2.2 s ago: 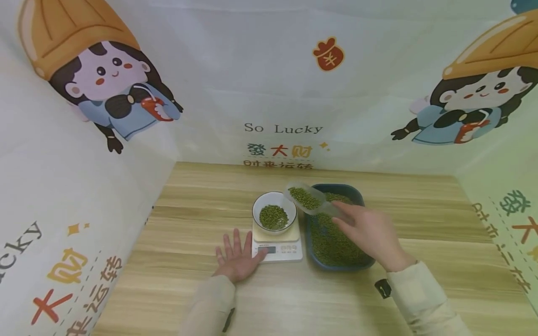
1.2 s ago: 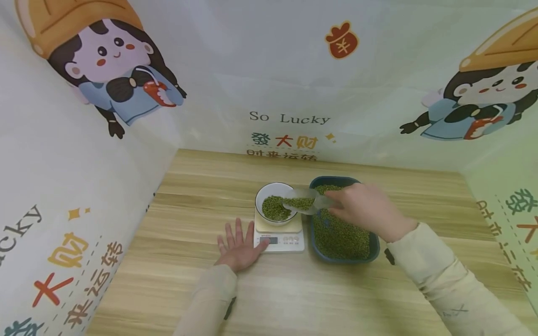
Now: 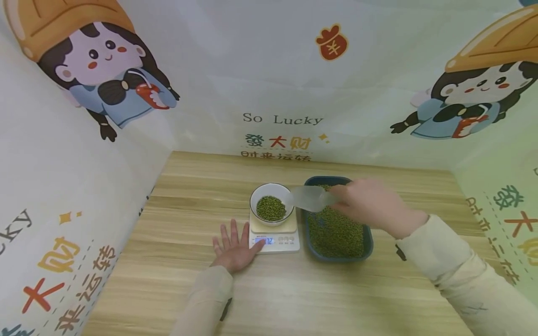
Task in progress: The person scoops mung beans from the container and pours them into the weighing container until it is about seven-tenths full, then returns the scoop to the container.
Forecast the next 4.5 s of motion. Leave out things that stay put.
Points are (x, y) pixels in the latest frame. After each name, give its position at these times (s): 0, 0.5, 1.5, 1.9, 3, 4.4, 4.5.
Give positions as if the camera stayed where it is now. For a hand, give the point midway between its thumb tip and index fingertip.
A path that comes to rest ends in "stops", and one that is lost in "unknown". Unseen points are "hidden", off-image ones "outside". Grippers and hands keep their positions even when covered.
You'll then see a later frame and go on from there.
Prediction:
translucent plastic scoop: (314, 199) (363, 220) (335, 227) (327, 218) (325, 215) stops
right hand: (324, 202) (363, 210) (337, 226) (327, 220) (323, 227) stops

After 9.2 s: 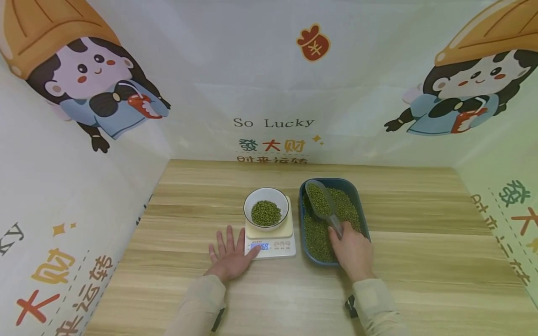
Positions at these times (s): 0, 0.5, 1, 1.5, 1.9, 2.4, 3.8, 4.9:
translucent plastic scoop: (324, 206) (323, 206) (326, 200) (329, 188) (327, 186) (316, 189) (299, 196) (293, 202)
right hand: (325, 227) (324, 226) (326, 220) (328, 211) (330, 209) (328, 208) (307, 201) (302, 204)

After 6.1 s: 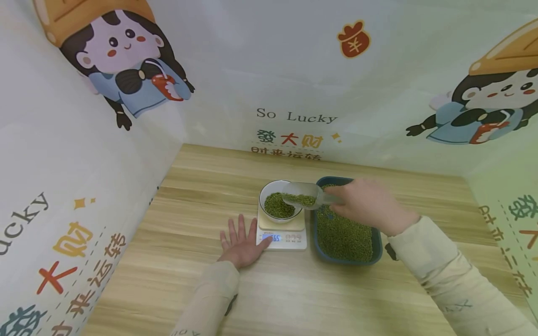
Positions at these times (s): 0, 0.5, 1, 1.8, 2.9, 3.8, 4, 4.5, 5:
translucent plastic scoop: (308, 196) (307, 196) (305, 195) (308, 191) (346, 185) (367, 235) (363, 224) (348, 213) (344, 211)
right hand: (318, 199) (316, 200) (314, 199) (318, 197) (350, 190) (366, 231) (364, 225) (343, 219) (340, 220)

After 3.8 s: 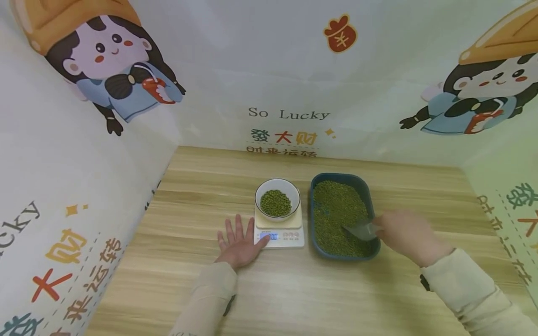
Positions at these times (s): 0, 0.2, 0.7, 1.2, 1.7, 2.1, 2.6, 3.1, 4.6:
translucent plastic scoop: (363, 231) (359, 220) (344, 209) (340, 207) stops
right hand: (361, 226) (360, 221) (339, 215) (336, 217) (336, 224) stops

